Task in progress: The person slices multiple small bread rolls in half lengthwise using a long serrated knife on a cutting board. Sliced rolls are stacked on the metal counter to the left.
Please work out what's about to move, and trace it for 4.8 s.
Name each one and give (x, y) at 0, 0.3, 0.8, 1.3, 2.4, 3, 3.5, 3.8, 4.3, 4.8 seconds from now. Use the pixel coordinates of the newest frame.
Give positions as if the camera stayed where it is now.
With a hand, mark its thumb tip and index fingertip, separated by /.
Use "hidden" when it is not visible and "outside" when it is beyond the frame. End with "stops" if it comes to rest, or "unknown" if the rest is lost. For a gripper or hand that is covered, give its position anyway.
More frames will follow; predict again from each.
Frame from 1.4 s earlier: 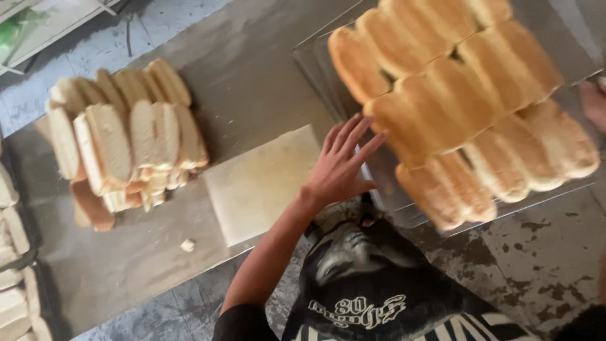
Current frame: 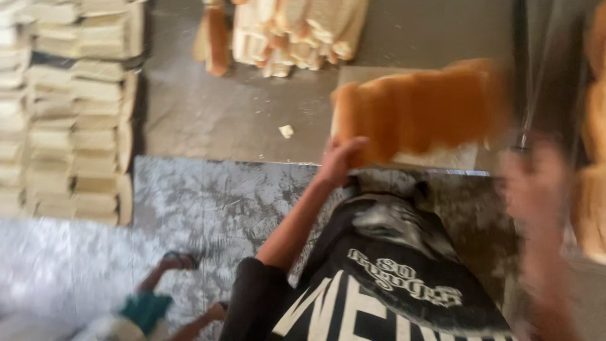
long serrated knife: (536, 85) (465, 134) (441, 90) (460, 161) (475, 116) (422, 97) (451, 148) (421, 136) (418, 130) (431, 117)
row of joined bread rolls: (417, 112) (404, 115) (402, 108) (408, 117) (387, 116) (416, 103) (420, 111) (400, 116) (399, 116) (405, 115)
pair of golden bread rolls: hidden hidden hidden hidden (512, 68) (505, 54) stops
pair of golden bread rolls: hidden hidden hidden hidden hidden hidden hidden (443, 102) (443, 102) (455, 81)
left hand: (364, 148)/(368, 135) (374, 142)/(341, 106) (437, 143)/(427, 90) (425, 153)/(411, 93) (389, 155)/(382, 93) (415, 145)/(399, 85) (408, 136)/(390, 87) (409, 134)/(388, 88) (413, 134)/(388, 90) (394, 123)/(412, 104)
right hand: (482, 154)/(478, 151) (458, 207)/(471, 183) (444, 168)/(453, 133) (456, 237)/(468, 207) (471, 177)/(480, 148) (431, 172)/(440, 136) (454, 227)/(462, 198) (437, 218)/(442, 186) (433, 206)/(438, 174) (448, 194)/(454, 161)

